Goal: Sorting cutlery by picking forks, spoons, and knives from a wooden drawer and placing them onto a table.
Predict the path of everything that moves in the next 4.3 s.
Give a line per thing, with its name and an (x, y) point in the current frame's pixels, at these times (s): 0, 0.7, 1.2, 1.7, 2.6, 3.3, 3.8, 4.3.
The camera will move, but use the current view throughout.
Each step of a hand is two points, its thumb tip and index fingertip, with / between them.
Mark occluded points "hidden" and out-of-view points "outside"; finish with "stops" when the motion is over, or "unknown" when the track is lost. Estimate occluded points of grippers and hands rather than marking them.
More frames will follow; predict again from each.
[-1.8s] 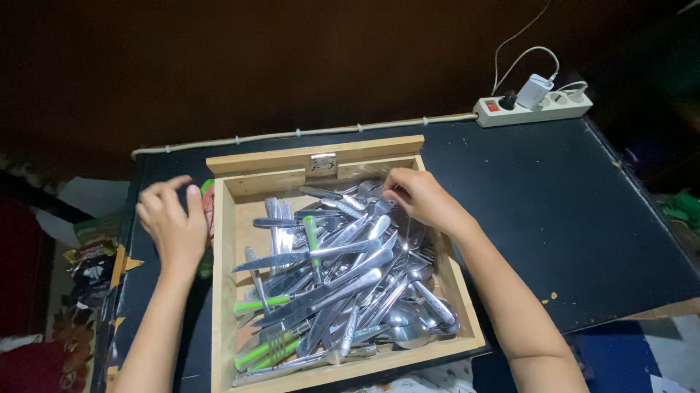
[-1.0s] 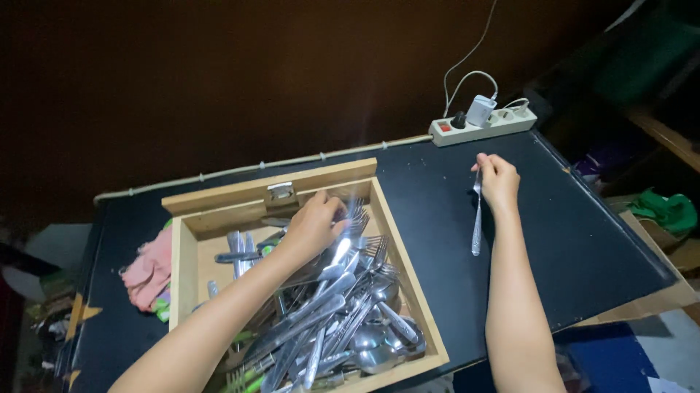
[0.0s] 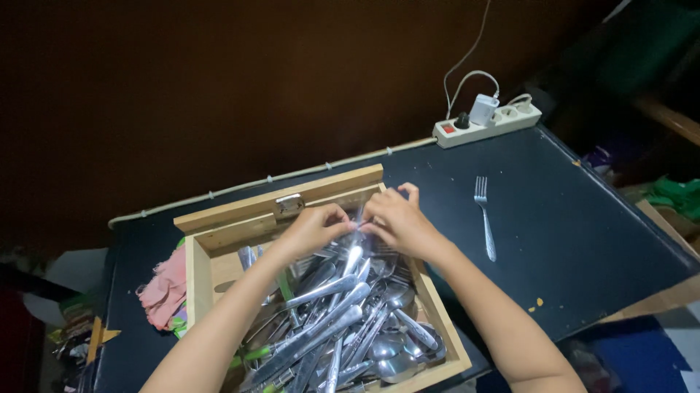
steel fork: (486, 219) (486, 219) (486, 219) (486, 219) (507, 198) stops
steel fork: (353, 231) (359, 216) (379, 190) (474, 214) (506, 198) stops
steel fork: hidden hidden hidden hidden (345, 223) (356, 226) (494, 194) (500, 203)
left hand: (353, 229)/(345, 227) (357, 226)/(350, 226) (356, 214)/(345, 216) (354, 221)/(347, 223) (351, 232)/(341, 227) (352, 240)/(351, 221) (344, 242)/(345, 230) (342, 238)/(342, 227)
right hand: (364, 231)/(368, 223) (391, 190)/(394, 196) (400, 180)/(391, 182) (500, 151)/(486, 171) (482, 191)/(483, 170) (371, 211)/(376, 207) (488, 141)/(483, 144) (479, 191)/(487, 159)

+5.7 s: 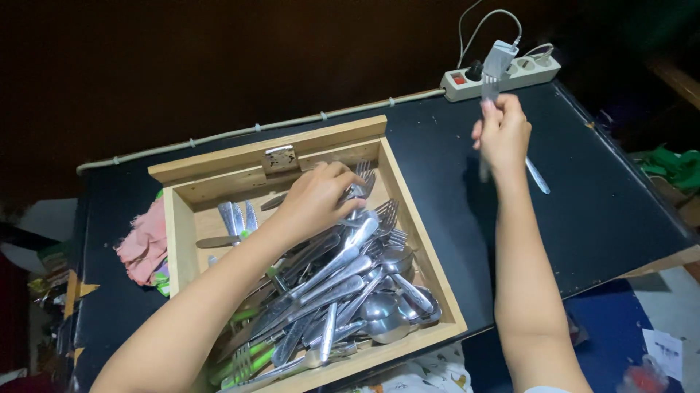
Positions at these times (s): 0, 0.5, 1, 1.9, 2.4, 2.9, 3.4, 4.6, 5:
steel fork: (488, 126) (493, 148) (496, 149) (506, 150) stops
steel table knife: hidden (324, 286) (314, 283) (360, 207) (460, 123) (478, 164) (479, 168) (534, 183) (534, 183)
steel table knife: hidden hidden hidden hidden hidden hidden (333, 264) (342, 204) (439, 86)
left hand: (364, 205)/(361, 184) (370, 278)/(375, 223) (358, 262)/(373, 231) (319, 130)/(323, 123) (362, 189)/(360, 171) (357, 219)/(355, 199) (361, 236)/(358, 214) (331, 139)/(332, 125) (334, 140)/(351, 131)
right hand: (485, 100)/(483, 105) (494, 143)/(497, 135) (459, 121)/(463, 107) (338, 229)/(327, 235) (462, 132)/(461, 126) (471, 174)/(463, 145) (453, 152)/(459, 133) (354, 201)/(335, 198) (440, 140)/(427, 133)

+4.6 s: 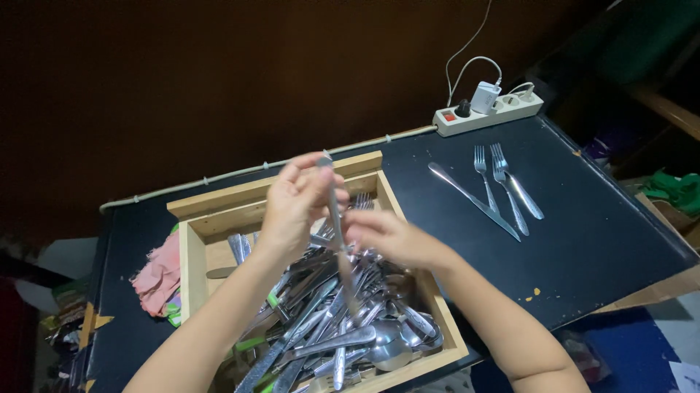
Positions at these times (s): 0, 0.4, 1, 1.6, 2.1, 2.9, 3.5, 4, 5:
steel table knife: (339, 235) (420, 124) (445, 183) (440, 198) (456, 217) stops
steel fork: hidden hidden hidden hidden hidden hidden (362, 226) (405, 185) (483, 194)
left hand: (327, 176)/(329, 162) (330, 176)/(345, 167) (349, 193)/(359, 191) (346, 194)/(356, 191) (351, 199)/(360, 196) (365, 237)/(362, 208) (367, 216)/(369, 206) (371, 217)/(379, 218) (346, 236)/(334, 203)
right hand: (351, 232)/(334, 229) (429, 171)/(417, 165) (443, 193)/(445, 180) (407, 175)/(409, 153) (451, 169)/(464, 142) (440, 167)/(476, 141) (373, 207)/(374, 199) (433, 159)/(402, 145) (477, 184)/(482, 173)

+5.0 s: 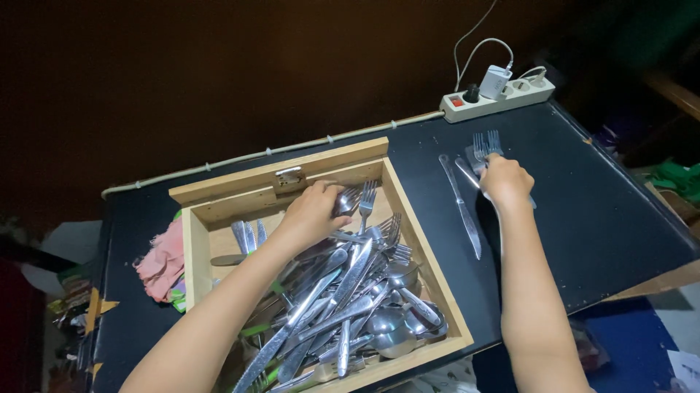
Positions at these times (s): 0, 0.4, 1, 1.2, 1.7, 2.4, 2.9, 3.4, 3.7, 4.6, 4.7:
small steel fork: hidden (346, 233) (340, 234) (352, 221) (393, 148) (452, 183) (461, 191) stops
steel fork: hidden hidden (332, 211) (320, 216) (307, 202) (326, 183) (373, 216) (461, 176) (465, 184) (477, 194) (477, 194)
left hand: (350, 222)/(339, 189) (345, 214)/(338, 189) (344, 205)/(346, 184) (350, 195)/(352, 174) (316, 139)/(311, 127) (285, 128)/(287, 116) (342, 169)/(351, 159) (363, 236)/(344, 210) (354, 280)/(347, 230) (353, 247)/(346, 231) (353, 242)/(346, 231)
right hand: (483, 173)/(488, 163) (376, 208)/(374, 204) (356, 243)/(361, 234) (361, 232)/(366, 220) (406, 175)/(404, 174) (469, 196)/(465, 181) (364, 229)/(357, 201) (457, 163)/(462, 145) (469, 189)/(461, 156) (369, 236)/(365, 226) (369, 236)/(365, 226)

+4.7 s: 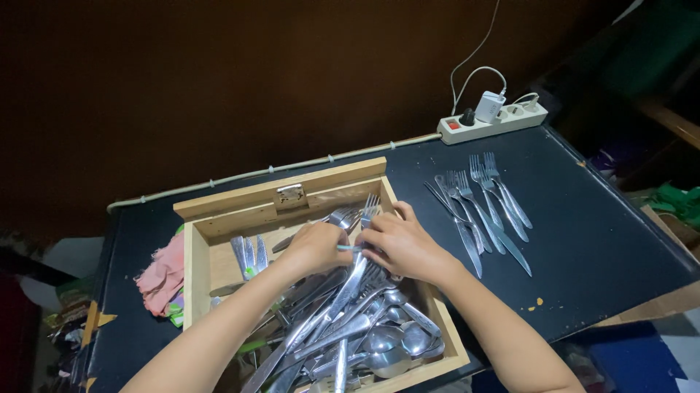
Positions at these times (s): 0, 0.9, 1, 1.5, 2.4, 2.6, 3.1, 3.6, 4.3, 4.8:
steel fork: (361, 249) (388, 201) (389, 200) (466, 188) (438, 224) stops
steel fork: hidden hidden (351, 238) (365, 196) (367, 192) (390, 212) (482, 188) (455, 210) (465, 209) (467, 211)
left hand: (350, 261)/(343, 250) (359, 220)/(356, 231) (363, 215)/(362, 231) (347, 199)/(345, 223) (354, 215)/(366, 215) (375, 238)/(387, 236) (362, 252)/(357, 239) (361, 260)/(360, 239) stops
right hand: (366, 255)/(361, 245) (409, 185)/(408, 179) (416, 181)/(410, 172) (493, 142)/(481, 153) (413, 174)/(409, 161) (403, 190)/(392, 188) (481, 157)/(478, 174) (438, 189)/(443, 193) (442, 188)/(467, 196) (449, 209)/(459, 209)

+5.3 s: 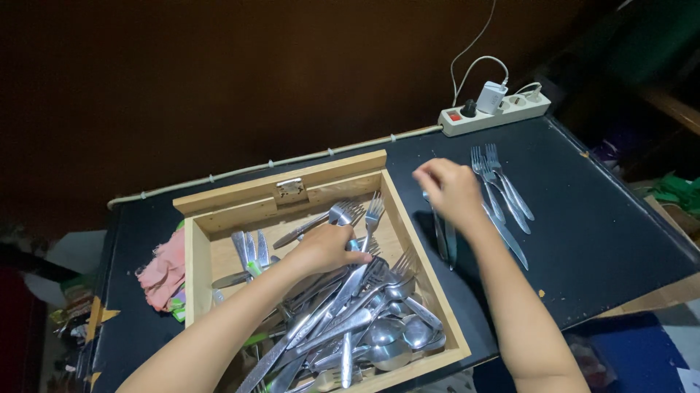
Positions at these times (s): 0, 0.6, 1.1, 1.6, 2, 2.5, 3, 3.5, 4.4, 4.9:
steel fork: hidden (346, 247) (356, 233) (398, 202) (464, 195) (426, 211) (430, 208) (431, 210) stops
small steel fork: hidden hidden (342, 238) (335, 227) (330, 221) hidden hidden hidden hidden hidden
steel fork: hidden hidden hidden hidden hidden hidden hidden hidden (371, 254) (455, 200)
left hand: (369, 261)/(348, 244) (355, 244)/(346, 235) (360, 234)/(347, 231) (354, 210)/(349, 212) (346, 210)/(345, 199) (351, 237)/(350, 210) (372, 307)/(375, 251) (362, 295)/(371, 262) (355, 259)/(355, 254) (356, 259)/(356, 250)
right hand: (416, 175)/(419, 175) (370, 238)/(372, 224) (376, 216)/(369, 207) (430, 168)/(423, 179) (455, 159)/(462, 161) (404, 197)/(409, 185) (418, 190)/(415, 175) (399, 199)/(393, 195) (381, 243)/(374, 234) (471, 143)/(463, 146)

